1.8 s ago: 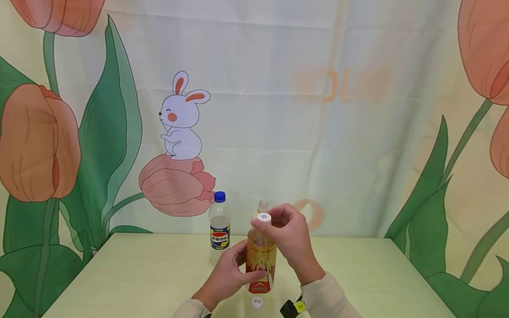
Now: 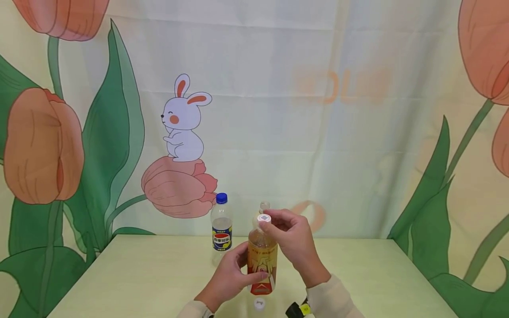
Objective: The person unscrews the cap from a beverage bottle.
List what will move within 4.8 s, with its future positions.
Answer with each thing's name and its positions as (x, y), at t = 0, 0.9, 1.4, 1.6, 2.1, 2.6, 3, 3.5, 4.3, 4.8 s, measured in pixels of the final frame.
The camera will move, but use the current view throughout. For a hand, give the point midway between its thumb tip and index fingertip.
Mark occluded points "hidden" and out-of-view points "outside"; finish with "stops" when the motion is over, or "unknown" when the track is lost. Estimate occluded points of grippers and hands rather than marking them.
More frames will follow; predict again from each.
amber tea bottle with yellow-red label: (262, 259) (262, 259) (264, 259) (265, 257) (270, 255) (281, 254) (288, 251) (294, 248) (298, 247) (302, 247)
white bottle cap with QR code: (264, 219) (264, 219) (267, 218) (270, 217) (284, 226) (292, 249) (299, 261) (297, 283) (298, 303) (296, 303)
left hand: (259, 244) (259, 243) (260, 244) (261, 242) (266, 241) (276, 241) (281, 240) (285, 236) (288, 236) (290, 235)
right hand: (256, 210) (255, 213) (258, 212) (261, 211) (272, 219) (281, 239) (287, 251) (285, 272) (287, 289) (285, 290)

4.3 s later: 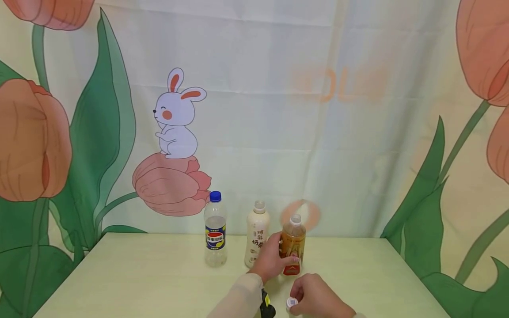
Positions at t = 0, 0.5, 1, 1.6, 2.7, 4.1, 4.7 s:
left hand: (282, 235) (284, 234) (285, 237) (284, 239) (278, 243) (222, 230) (210, 222)
right hand: (281, 289) (278, 289) (279, 289) (279, 288) (280, 291) (266, 253) (247, 226)

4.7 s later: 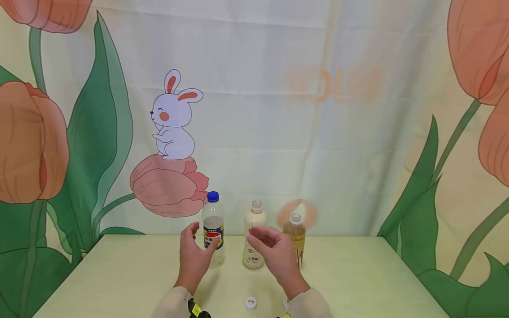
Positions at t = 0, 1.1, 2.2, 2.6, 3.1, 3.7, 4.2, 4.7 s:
clear Pepsi bottle with blue cap: (212, 230) (213, 230) (212, 230) (212, 230) (214, 233) (230, 240) (249, 251) (258, 264)
left hand: (208, 222) (213, 224) (215, 228) (216, 230) (217, 230) (232, 237) (247, 247) (257, 256)
right hand: (244, 225) (211, 189) (208, 190) (207, 191) (209, 193) (225, 197) (241, 201) (252, 211)

